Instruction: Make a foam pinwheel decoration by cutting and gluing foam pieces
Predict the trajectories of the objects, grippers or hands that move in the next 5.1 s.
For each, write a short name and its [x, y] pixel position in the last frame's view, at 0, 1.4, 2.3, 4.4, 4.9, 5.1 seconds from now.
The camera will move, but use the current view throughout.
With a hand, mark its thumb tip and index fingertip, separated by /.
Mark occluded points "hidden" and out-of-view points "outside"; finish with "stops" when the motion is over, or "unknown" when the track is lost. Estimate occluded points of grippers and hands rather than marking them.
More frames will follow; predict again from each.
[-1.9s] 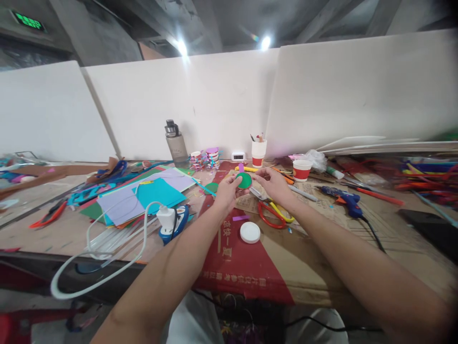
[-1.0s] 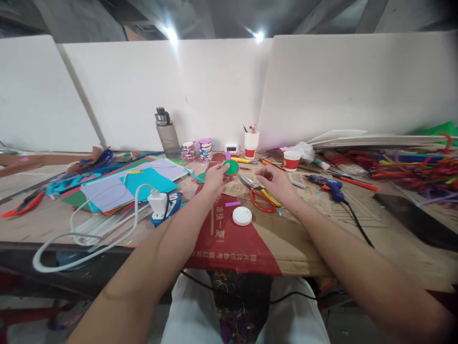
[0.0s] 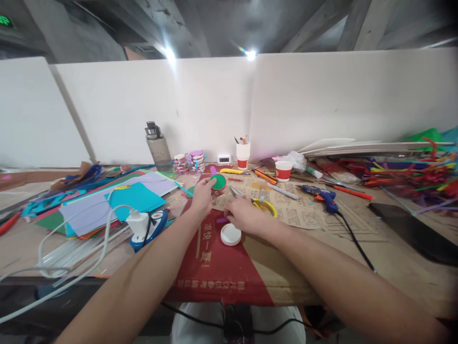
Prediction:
green foam circle with purple tab: [218, 182] [225, 183] [231, 183] [226, 183] stops
purple foam strip: [222, 220] [233, 197] [237, 196] hidden hidden hidden
blue hot glue gun: [324, 197] [324, 197] [324, 197] [326, 180] [258, 178] [257, 183]
left hand: [218, 178]/[216, 180] [224, 179]/[222, 181] [236, 186]/[231, 181] [229, 183]/[224, 183] stops
right hand: [228, 217]/[226, 221] [234, 196]/[236, 202] [238, 193]/[238, 199] [320, 185]/[326, 185] [254, 192]/[255, 185] [255, 197]/[254, 188]

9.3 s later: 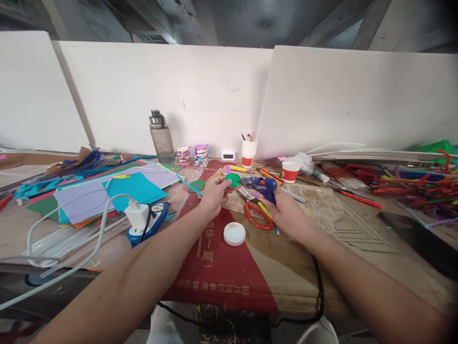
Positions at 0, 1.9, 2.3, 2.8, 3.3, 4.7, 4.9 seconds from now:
purple foam strip: hidden hidden [257, 173] [242, 180] [242, 186] stops
blue hot glue gun: [264, 185] [338, 203] stops
right hand: [263, 199]/[259, 187] [248, 190]/[251, 185] [256, 176]/[258, 178] [237, 181]/[247, 184] [237, 185]/[248, 184] [242, 180]/[245, 185] [240, 183]/[242, 188]

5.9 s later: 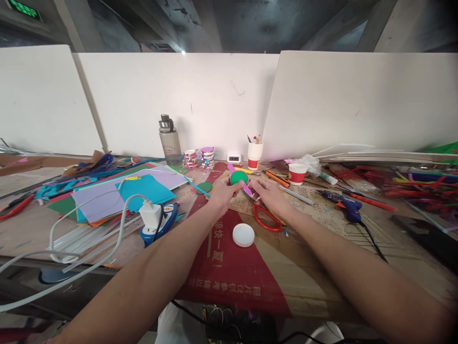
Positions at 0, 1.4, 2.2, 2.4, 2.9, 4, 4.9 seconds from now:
green foam circle with purple tab: [239, 179] [233, 180] [236, 180] [236, 179] [235, 180] [249, 185] [246, 186]
purple foam strip: [248, 190] [236, 191] [237, 192] [237, 191] [238, 191] [247, 198] [244, 199]
left hand: [249, 182]/[241, 183] [237, 183]/[236, 181] [241, 183]/[239, 182] [239, 182]/[238, 180] [239, 182]/[239, 180] [254, 189]/[255, 185] [242, 169]/[253, 183]
right hand: [249, 182]/[249, 190] [267, 172]/[266, 176] [275, 168]/[272, 170] [274, 170]/[271, 171] [263, 178]/[262, 180] [253, 185]/[253, 182] [248, 186]/[250, 181]

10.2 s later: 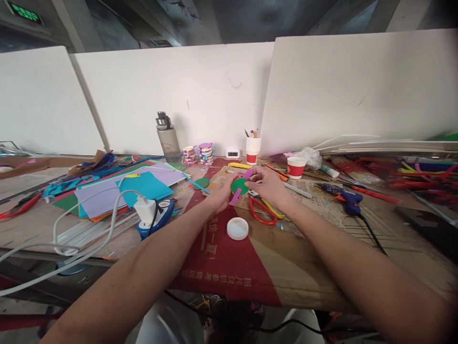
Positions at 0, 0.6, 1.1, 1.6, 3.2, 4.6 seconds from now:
green foam circle with purple tab: [240, 186] [240, 187] [243, 187] [245, 185] [236, 195] [236, 195]
white round lid: [238, 228] [238, 228] [238, 228] [238, 228] [250, 171] [234, 164]
left hand: [241, 171]/[249, 172] [241, 170]/[248, 174] [241, 169]/[250, 178] [250, 188]/[253, 184] [235, 186]/[231, 181] [242, 174]/[233, 151]
right hand: [246, 184]/[245, 180] [245, 184]/[243, 181] [247, 182]/[246, 179] [248, 181]/[248, 176] [248, 178]/[244, 169] [261, 204]/[259, 197]

